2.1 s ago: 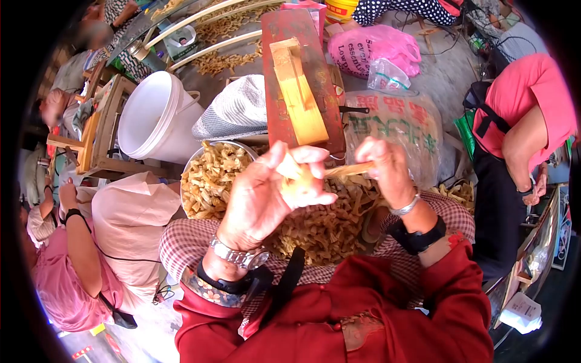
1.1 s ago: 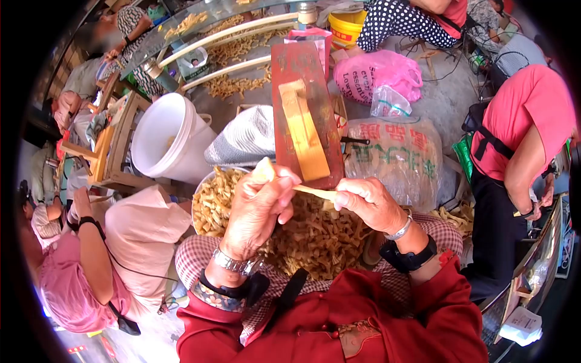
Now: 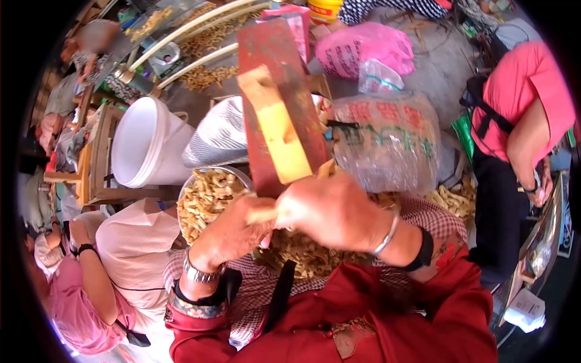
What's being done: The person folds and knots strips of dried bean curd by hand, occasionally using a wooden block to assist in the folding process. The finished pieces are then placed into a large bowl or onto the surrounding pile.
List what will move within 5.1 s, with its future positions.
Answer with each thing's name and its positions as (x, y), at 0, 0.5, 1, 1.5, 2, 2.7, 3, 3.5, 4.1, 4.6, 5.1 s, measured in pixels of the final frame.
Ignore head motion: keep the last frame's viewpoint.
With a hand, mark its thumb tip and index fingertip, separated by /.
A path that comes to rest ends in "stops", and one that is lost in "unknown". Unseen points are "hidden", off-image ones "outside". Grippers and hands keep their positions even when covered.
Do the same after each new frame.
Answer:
long strip of dried bean curd: (274, 214) (306, 230) (296, 226) (303, 225) (308, 223) (302, 208) (293, 201) (293, 208) (274, 111) (287, 169) (322, 242)
left hand: (291, 223)/(284, 232) (319, 233)/(319, 231) (294, 223)/(291, 214) (325, 234)/(313, 185) (290, 203)/(323, 201) (251, 187)/(293, 199) (282, 196)/(294, 197) (280, 196)/(286, 195) (243, 107)/(249, 109) (278, 177)/(277, 182) (331, 238)/(332, 238)
right hand: (286, 220)/(289, 214) (312, 230)/(305, 225) (301, 220)/(303, 213) (307, 212)/(308, 214) (327, 197)/(321, 184) (351, 176)/(339, 189) (315, 205)/(318, 204) (306, 221)/(316, 216) (310, 112)/(326, 114) (304, 174)/(302, 174) (280, 328)/(281, 319)

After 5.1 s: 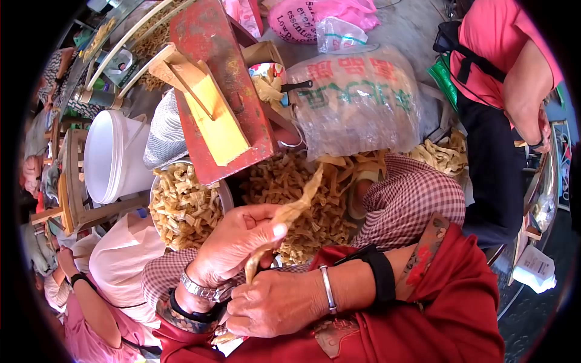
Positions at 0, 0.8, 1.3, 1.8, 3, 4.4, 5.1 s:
long strip of dried bean curd: (277, 227) (232, 233) (218, 227) (229, 216) (216, 200) (199, 161) (252, 231)
left hand: (284, 221)/(292, 219) (229, 223)/(219, 214) (203, 232)/(209, 190) (237, 213)/(238, 169) (199, 188)/(206, 187) (193, 168)/(202, 186) (261, 230)/(265, 233)
right hand: (247, 330)/(245, 320) (228, 213)/(248, 227) (232, 212)/(232, 205) (236, 200)/(232, 196) (235, 220)/(241, 200) (211, 170)/(213, 165) (230, 267)/(240, 255)

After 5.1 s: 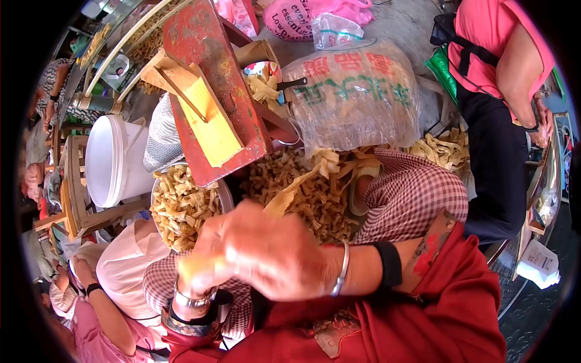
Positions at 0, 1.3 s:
long strip of dried bean curd: (245, 231) (224, 247)
left hand: (256, 231)/(261, 233) (227, 244)/(223, 196)
right hand: (223, 268)/(232, 256) (230, 232)/(234, 210)

